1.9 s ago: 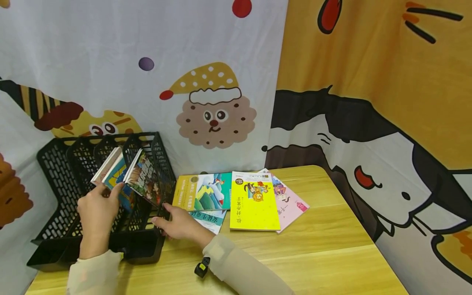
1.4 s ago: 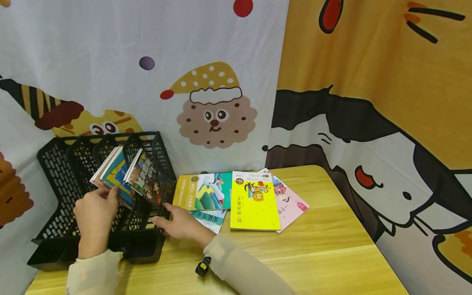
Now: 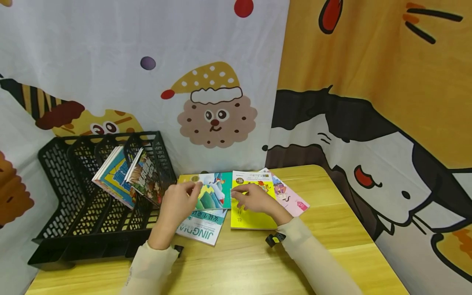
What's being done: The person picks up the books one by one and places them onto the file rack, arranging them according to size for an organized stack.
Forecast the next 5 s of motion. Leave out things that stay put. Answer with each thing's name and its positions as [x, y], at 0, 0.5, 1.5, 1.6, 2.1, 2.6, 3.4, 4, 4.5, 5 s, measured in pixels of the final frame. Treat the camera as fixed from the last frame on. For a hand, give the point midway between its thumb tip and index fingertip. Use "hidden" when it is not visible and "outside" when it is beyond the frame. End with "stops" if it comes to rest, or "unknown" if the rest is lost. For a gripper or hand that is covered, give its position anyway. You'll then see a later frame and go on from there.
bright yellow book with lion picture: [254, 199] [254, 199] [256, 200] [256, 200] [249, 194] [242, 183] [235, 200] [233, 190] [234, 198] [231, 194]
left hand: [199, 192] [233, 194] [239, 204] [240, 205] [234, 191] [225, 188] [219, 188] [210, 187] [207, 187] [204, 183]
right hand: [232, 194] [265, 180] [273, 189] [273, 189] [266, 188] [257, 174] [257, 176] [264, 171] [256, 185] [259, 179]

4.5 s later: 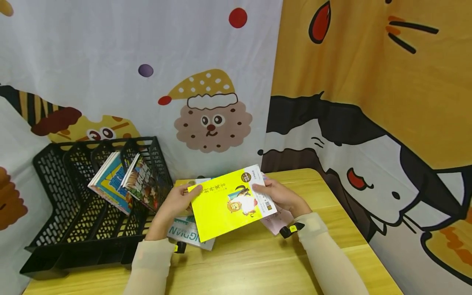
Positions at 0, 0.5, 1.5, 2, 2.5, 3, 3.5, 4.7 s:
bright yellow book with lion picture: [230, 202] [228, 197] [223, 189] [220, 194] [192, 195] [157, 201] [99, 201] [29, 203]
left hand: [204, 191] [200, 187] [211, 185] [208, 187] [181, 190] [141, 194] [83, 200] [4, 213]
right hand: [252, 188] [255, 182] [244, 194] [243, 195] [232, 205] [203, 212] [170, 208] [157, 210]

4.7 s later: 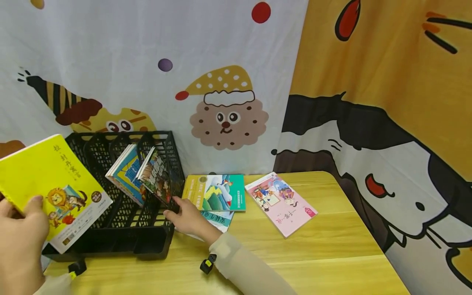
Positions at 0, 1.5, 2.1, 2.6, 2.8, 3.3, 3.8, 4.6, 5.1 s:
bright yellow book with lion picture: [53, 191] [98, 175] stops
left hand: [30, 198] [88, 191] [75, 188] [87, 186] [103, 185] [165, 184] [195, 179] [195, 189] [196, 194]
right hand: [170, 204] [169, 204] [169, 205] [173, 207] [182, 206] [213, 198] [234, 188] [244, 194] [241, 191]

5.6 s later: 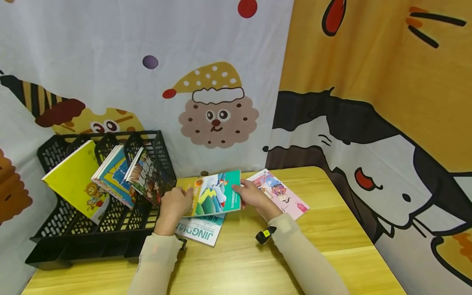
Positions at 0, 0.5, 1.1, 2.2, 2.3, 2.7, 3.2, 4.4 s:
teal book with golden band: [212, 194] [222, 175] [222, 193] [222, 189] [224, 188] [227, 177] [230, 185] [224, 183]
left hand: [188, 194] [190, 187] [186, 175] [203, 176] [205, 177] [206, 179] [206, 183] [194, 177]
right hand: [233, 185] [247, 168] [247, 180] [237, 182] [238, 181] [250, 176] [249, 171] [248, 175]

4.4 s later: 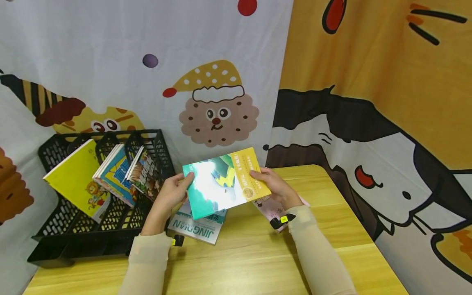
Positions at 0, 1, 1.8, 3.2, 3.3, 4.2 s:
teal book with golden band: [225, 181] [222, 191] [216, 197] [198, 184] [195, 184] [132, 183]
left hand: [194, 176] [188, 175] [191, 174] [186, 173] [182, 173] [112, 177]
right hand: [249, 173] [245, 186] [239, 199] [229, 194] [227, 196] [180, 203]

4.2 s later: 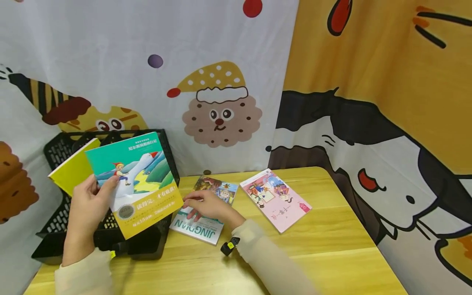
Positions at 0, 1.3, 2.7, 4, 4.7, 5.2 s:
teal book with golden band: [135, 182] [53, 192] [79, 175] [88, 176] stops
left hand: [116, 176] [13, 191] [56, 181] [80, 203] [102, 185] [156, 178]
right hand: [183, 202] [161, 208] [161, 209] [162, 209] [173, 207] [201, 197]

